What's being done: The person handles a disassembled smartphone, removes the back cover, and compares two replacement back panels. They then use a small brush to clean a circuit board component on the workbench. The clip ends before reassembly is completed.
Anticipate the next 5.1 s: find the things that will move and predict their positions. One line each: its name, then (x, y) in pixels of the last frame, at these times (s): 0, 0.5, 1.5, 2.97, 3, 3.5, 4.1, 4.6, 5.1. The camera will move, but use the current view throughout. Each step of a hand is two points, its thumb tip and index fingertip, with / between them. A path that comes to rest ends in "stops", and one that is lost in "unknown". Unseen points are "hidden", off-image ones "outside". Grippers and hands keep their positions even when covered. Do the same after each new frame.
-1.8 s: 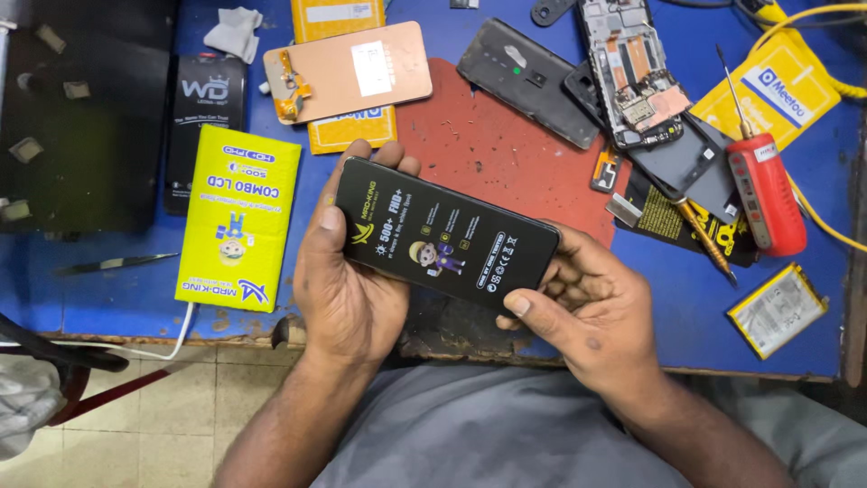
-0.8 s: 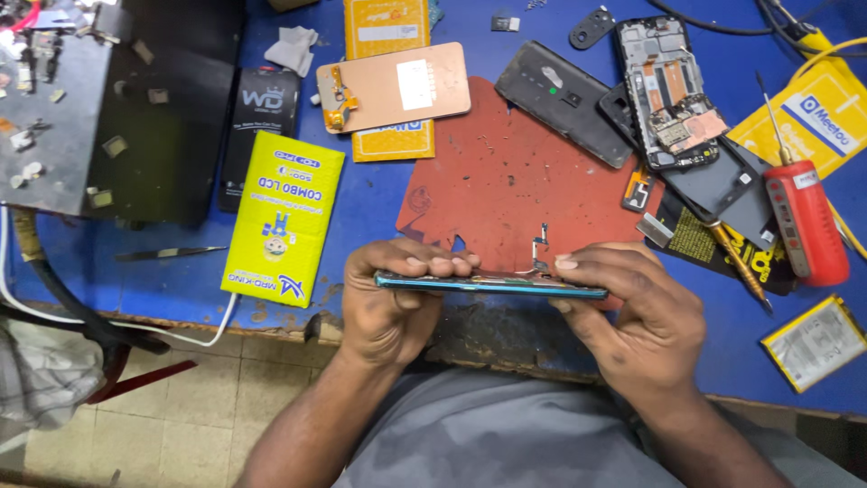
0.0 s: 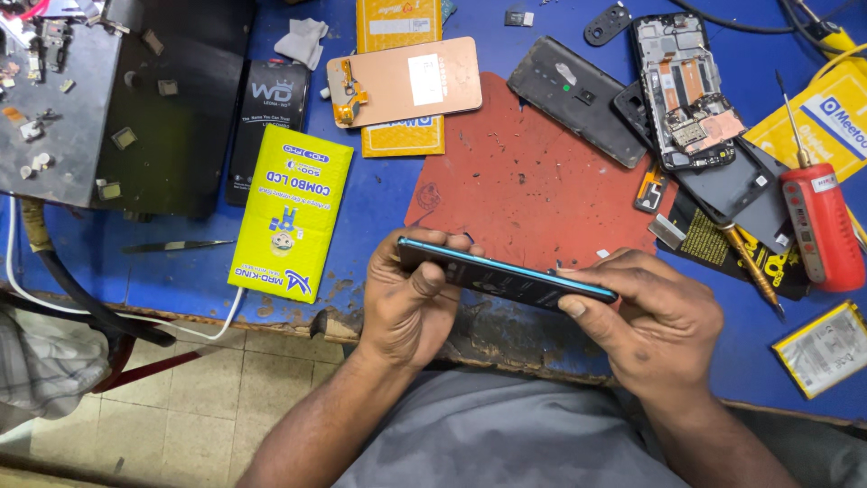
black replacement screen with printed film and pink backing: (501, 281) (503, 281) (507, 260) (501, 279) (502, 277) (553, 105) (557, 151) (552, 151) (549, 152)
left hand: (429, 275)/(431, 242) (438, 269)/(432, 238) (453, 278)/(447, 251) (462, 276)/(459, 253) (462, 273)/(459, 251) (499, 35)/outside (512, 100)/(523, 67) (506, 96)/(520, 64) (514, 99)/(524, 71)
right hand: (567, 301)/(577, 276) (567, 297)/(574, 276) (590, 259)/(594, 232) (586, 251)/(584, 232) (586, 251)/(584, 232) (610, 162)/(608, 126) (574, 222)/(578, 189) (574, 226)/(576, 189) (566, 228)/(563, 187)

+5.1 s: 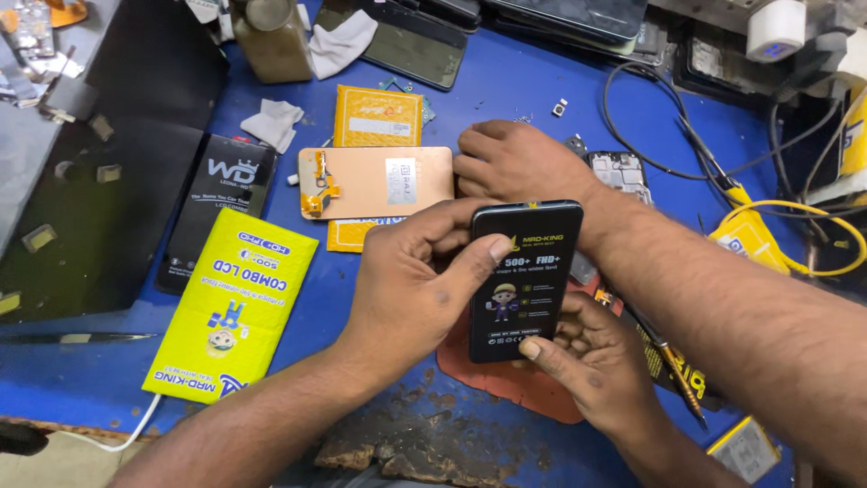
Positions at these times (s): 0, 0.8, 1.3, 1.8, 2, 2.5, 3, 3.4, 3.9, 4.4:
black replacement screen with printed film and pink backing: (524, 281) (546, 281) (553, 276) (568, 260) (568, 256) (568, 252) (561, 256) (561, 278) (605, 294) (653, 310)
teal phone chassis with exposed internals: hidden hidden hidden hidden hidden hidden (525, 257) (537, 281) (575, 275) (558, 252)
left hand: (502, 243)/(512, 215) (516, 282)/(499, 216) (520, 303)/(493, 219) (527, 303)/(507, 201) (521, 296)/(515, 199) (518, 291)/(518, 199) (531, 283)/(534, 208) (539, 335)/(548, 214) (563, 365)/(568, 225) (566, 370)/(523, 205)
right hand: (531, 345)/(529, 304) (561, 332)/(553, 284) (563, 329)/(559, 288) (572, 324)/(584, 283) (578, 314)/(576, 274) (607, 299)/(588, 253) (600, 298)/(587, 238) (587, 314)/(586, 261) (521, 366)/(553, 277) (536, 358)/(587, 271)

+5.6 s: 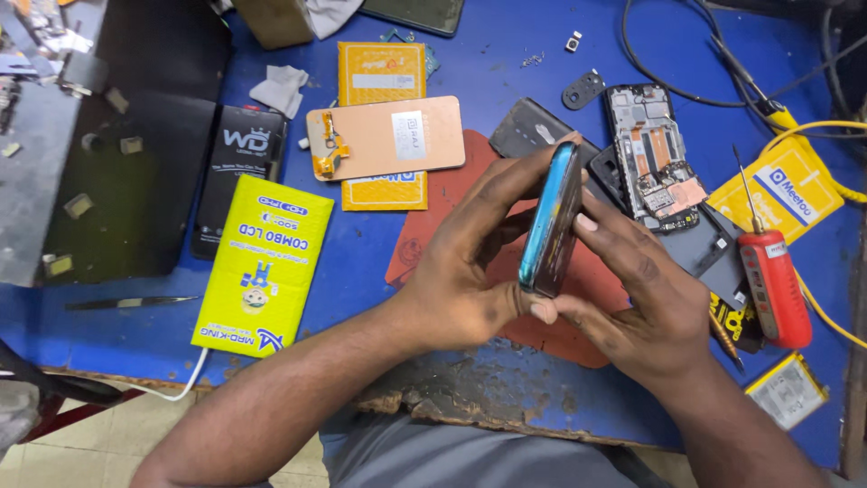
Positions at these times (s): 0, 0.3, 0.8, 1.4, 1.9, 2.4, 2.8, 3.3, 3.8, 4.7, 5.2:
black replacement screen with printed film and pink backing: (561, 224) (548, 219) (551, 207) (540, 208) (540, 211) (537, 217) (531, 217) (528, 218) (541, 229) (537, 211) (540, 199)
teal phone chassis with exposed internals: (545, 217) (522, 200) (526, 176) (509, 178) (504, 177) (495, 183) hidden hidden hidden hidden (517, 185)
left hand: (558, 323)/(540, 164) (549, 315)/(536, 149) (537, 255)/(551, 179) (486, 214)/(529, 173) (483, 210)/(526, 183) (509, 215)/(530, 196) (506, 198)/(528, 185) (505, 196)/(533, 178) (502, 218)/(531, 175) (490, 190)/(518, 154) (567, 251)/(540, 137)
right hand: (545, 306)/(584, 220) (546, 308)/(576, 221) (547, 286)/(582, 210) (544, 279)/(573, 212) (542, 286)/(573, 218) (542, 290)/(576, 225) (536, 298)/(567, 223) (535, 299)/(565, 223) (548, 290)/(586, 242) (539, 310)/(571, 236) (551, 303)/(569, 209)

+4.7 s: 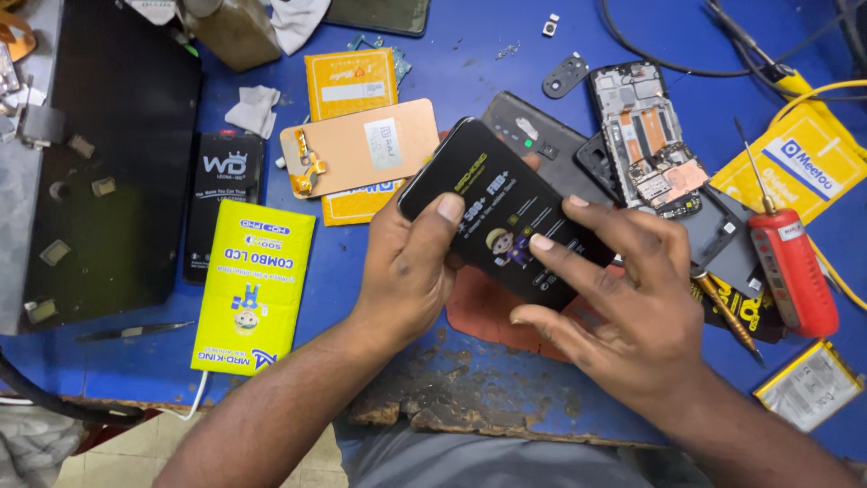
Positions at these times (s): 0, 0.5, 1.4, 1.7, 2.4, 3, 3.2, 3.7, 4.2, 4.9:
black replacement screen with printed film and pink backing: (507, 217) (507, 206) (567, 181) (551, 183) (538, 214) (561, 225) (554, 229) (556, 233) (558, 228) (614, 190)
teal phone chassis with exposed internals: hidden (483, 193) (501, 214) (502, 214) (495, 218) (503, 229) (508, 232) (512, 235) (525, 240) (511, 245)
left hand: (454, 200)/(485, 158) (533, 261)/(503, 139) (546, 276)/(470, 136) (542, 264)/(466, 135) (524, 249)/(465, 125) (516, 254)/(485, 136) (519, 249)/(499, 142) (522, 249)/(506, 143) (527, 270)/(495, 133) (502, 250)/(457, 115)
right hand: (520, 319)/(541, 242) (529, 313)/(542, 212) (511, 322)/(538, 204) (521, 325)/(539, 207) (523, 309)/(551, 167) (543, 312)/(570, 177) (544, 317)/(559, 185) (545, 321)/(552, 179) (549, 318)/(539, 190) (588, 304)/(546, 223)

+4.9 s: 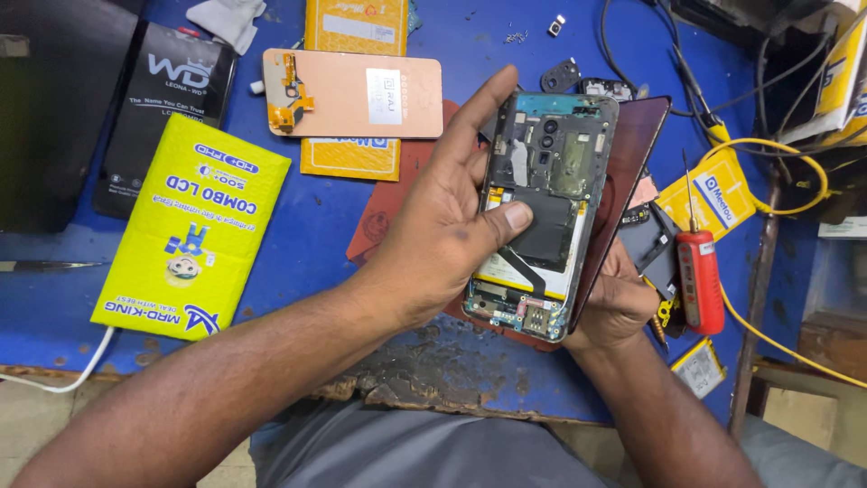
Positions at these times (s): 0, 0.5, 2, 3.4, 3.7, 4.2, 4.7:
black replacement screen with printed film and pink backing: (623, 183) (626, 193) outside (508, 300) (523, 293) (466, 266) hidden
teal phone chassis with exposed internals: (540, 217) (536, 208) (452, 425) (407, 278) (437, 273) (444, 274) (469, 280)
left hand: (533, 220)/(509, 76) (529, 203)/(501, 65) (406, 355)/(416, 408) (396, 180)/(451, 265) (429, 199)/(484, 215) (414, 235)/(446, 172) (427, 273)/(412, 169)
right hand: (587, 285)/(545, 207) (592, 284)/(573, 182) (511, 462)/(512, 441) (529, 357)/(532, 324) (535, 344)/(524, 296) (474, 345)/(484, 239) (512, 388)/(469, 267)

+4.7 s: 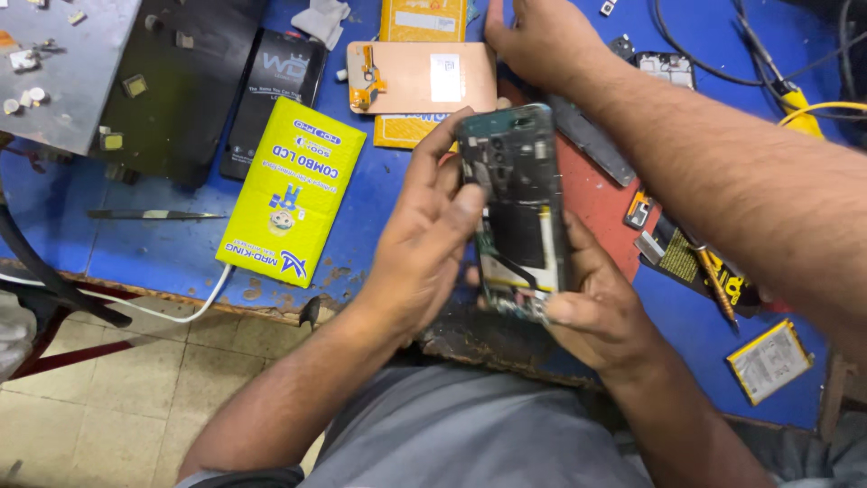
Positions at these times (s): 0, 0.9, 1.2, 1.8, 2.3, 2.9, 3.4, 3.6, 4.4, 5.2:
teal phone chassis with exposed internals: (516, 214) (410, 274) (425, 277) (421, 273) (421, 271) (423, 278) (417, 281) stops
left hand: (478, 195)/(467, 120) (371, 336)/(352, 161) (385, 332)/(378, 165) (386, 320)/(372, 169) (394, 325)/(372, 171) (390, 335)/(381, 178) (397, 338)/(385, 177) (402, 340)/(384, 181) (399, 347)/(379, 180) (409, 352)/(388, 183)
right hand: (554, 308)/(518, 215) (530, 322)/(546, 282) (523, 290)/(536, 275) (551, 279)/(559, 260) (539, 312)/(542, 288) (528, 319)/(533, 295) (531, 330)/(522, 305) (527, 320)/(523, 298) (526, 332)/(526, 299) (531, 339)/(528, 311)

